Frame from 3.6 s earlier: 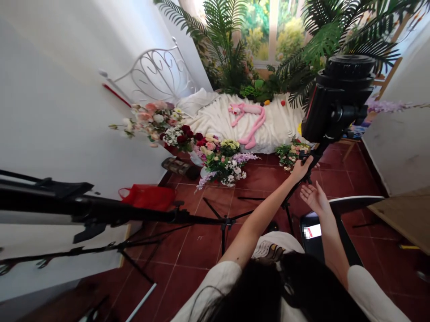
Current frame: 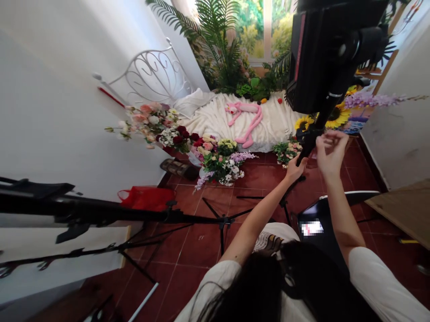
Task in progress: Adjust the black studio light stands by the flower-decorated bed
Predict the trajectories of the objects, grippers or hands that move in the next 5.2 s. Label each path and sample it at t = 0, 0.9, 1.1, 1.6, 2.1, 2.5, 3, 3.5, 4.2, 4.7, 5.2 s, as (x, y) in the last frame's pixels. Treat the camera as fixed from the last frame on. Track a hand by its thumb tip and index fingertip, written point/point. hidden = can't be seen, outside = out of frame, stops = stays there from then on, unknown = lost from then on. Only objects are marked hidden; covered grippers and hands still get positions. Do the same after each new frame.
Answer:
black light stand with LED spotlight: (311, 139) (311, 141) (311, 143) (311, 142) (312, 139) (311, 140) (311, 139) (311, 140) (312, 141) (291, 175) (291, 175)
left hand: (307, 157)/(304, 164) (306, 159)/(305, 166) (306, 158)/(304, 166) (306, 159)/(304, 166) (306, 159)/(304, 165) (305, 159)/(304, 166) (305, 158)/(304, 166) (305, 159)/(305, 166) (306, 160)/(304, 166) (280, 186)/(282, 184) (172, 230)/(181, 233)
right hand: (316, 139)/(322, 136) (300, 182)/(304, 179) (299, 180)/(304, 181) (300, 175)/(305, 186) (302, 173)/(300, 183) (299, 177)/(304, 181) (296, 177)/(303, 183) (296, 173)/(304, 188) (297, 173)/(304, 187) (296, 179)/(297, 192) (264, 188)/(269, 196)

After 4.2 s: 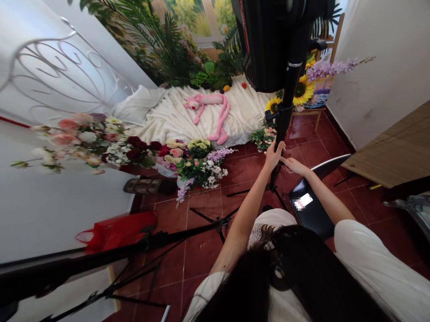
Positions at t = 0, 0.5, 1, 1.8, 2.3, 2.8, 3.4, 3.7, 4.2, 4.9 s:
black light stand with LED spotlight: (284, 120) (275, 157) stops
black light stand with softbox: (101, 259) (101, 259) (101, 259) (54, 257) (60, 246) (64, 238) (69, 235) (74, 233) (77, 233) (53, 252)
left hand: (283, 141)/(283, 148) (264, 173)/(266, 170) (160, 253)/(173, 252) (89, 264)/(138, 236) (93, 259)/(140, 237) (96, 255)/(140, 235) (97, 253)/(141, 235) (97, 254)/(142, 235) (105, 247)/(144, 233) (105, 251)/(145, 234)
right hand: (277, 156)/(287, 167) (278, 162)/(282, 174) (249, 180)/(257, 185) (227, 203)/(236, 203) (163, 219)/(147, 223) (150, 226)/(146, 227) (153, 222)/(147, 222) (156, 223)/(156, 220) (161, 223)/(152, 222) outside

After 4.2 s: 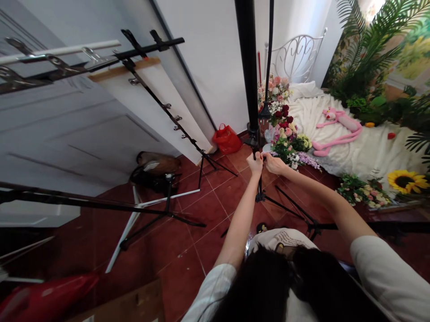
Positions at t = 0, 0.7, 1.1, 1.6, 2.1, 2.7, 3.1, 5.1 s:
black light stand with softbox: (255, 132) (256, 133) (256, 129) (257, 144) stops
left hand: (256, 149)/(262, 160) (257, 151)/(262, 160) (257, 147)/(259, 156) (266, 162)/(260, 157) stops
right hand: (266, 163)/(263, 157) (238, 135)/(246, 115) (239, 129)/(247, 119) (244, 148)/(251, 146) (248, 156)/(252, 148) (263, 163)/(260, 160) (262, 155)/(261, 154) (261, 151)/(264, 157)

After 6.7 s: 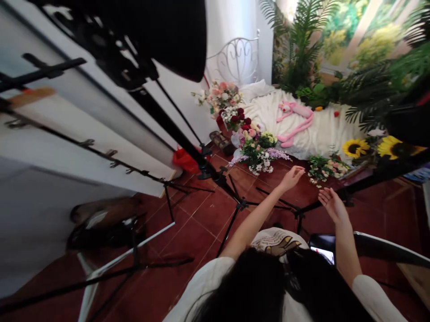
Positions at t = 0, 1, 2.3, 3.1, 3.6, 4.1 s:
black light stand with LED spotlight: (351, 190) (376, 172) (374, 170) (375, 168) (358, 178) (359, 178)
left hand: (304, 170)/(304, 170) (365, 185)/(359, 191) (364, 186)/(357, 192) (364, 187)/(359, 188) (352, 172)/(357, 178) (350, 173)/(358, 182)
right hand: (329, 187)/(326, 189) (352, 205)/(354, 215) (343, 204)/(353, 216) (364, 162)/(387, 156) (346, 174)/(363, 173) (341, 178)/(357, 174)

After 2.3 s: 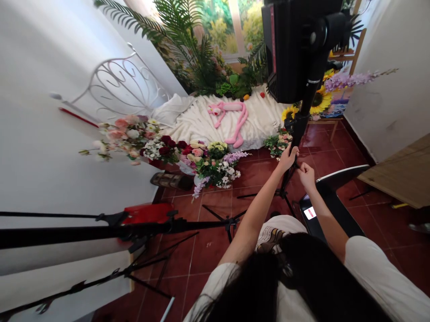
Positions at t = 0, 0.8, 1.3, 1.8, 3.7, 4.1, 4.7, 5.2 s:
black light stand with LED spotlight: (299, 128) (298, 126) (293, 140) (294, 140) (293, 142) (293, 141) (293, 141) (296, 151)
left hand: (296, 146)/(297, 152) (299, 146)/(298, 147) (286, 139)/(293, 141) (285, 141)/(295, 143) (287, 145)/(292, 152) unknown
right hand: (294, 168)/(305, 172) (285, 127)/(296, 114) (283, 143)/(293, 135) (280, 149)/(289, 139) (292, 166)/(298, 169) (289, 162)/(297, 170) (289, 160)/(299, 169) (276, 175)/(279, 182)

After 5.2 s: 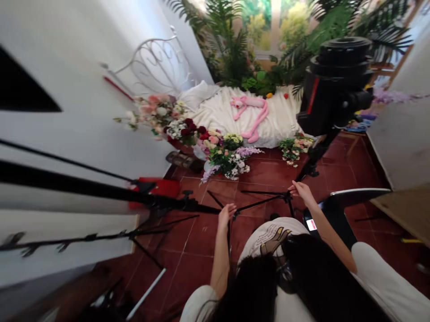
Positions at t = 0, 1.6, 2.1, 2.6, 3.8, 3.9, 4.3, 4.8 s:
black light stand with softbox: (148, 199) (163, 185) (162, 186) (164, 185) (162, 187) (161, 187) (162, 186) (157, 189)
left hand: (230, 202)/(233, 205) (171, 198)/(185, 195) (174, 200)/(186, 194) (173, 202)/(185, 194) (171, 204)/(185, 196) (171, 204)/(185, 196) (171, 203)/(185, 196) (166, 205)/(181, 191)
right hand: (290, 179)/(291, 187) (182, 187)/(196, 192) unknown

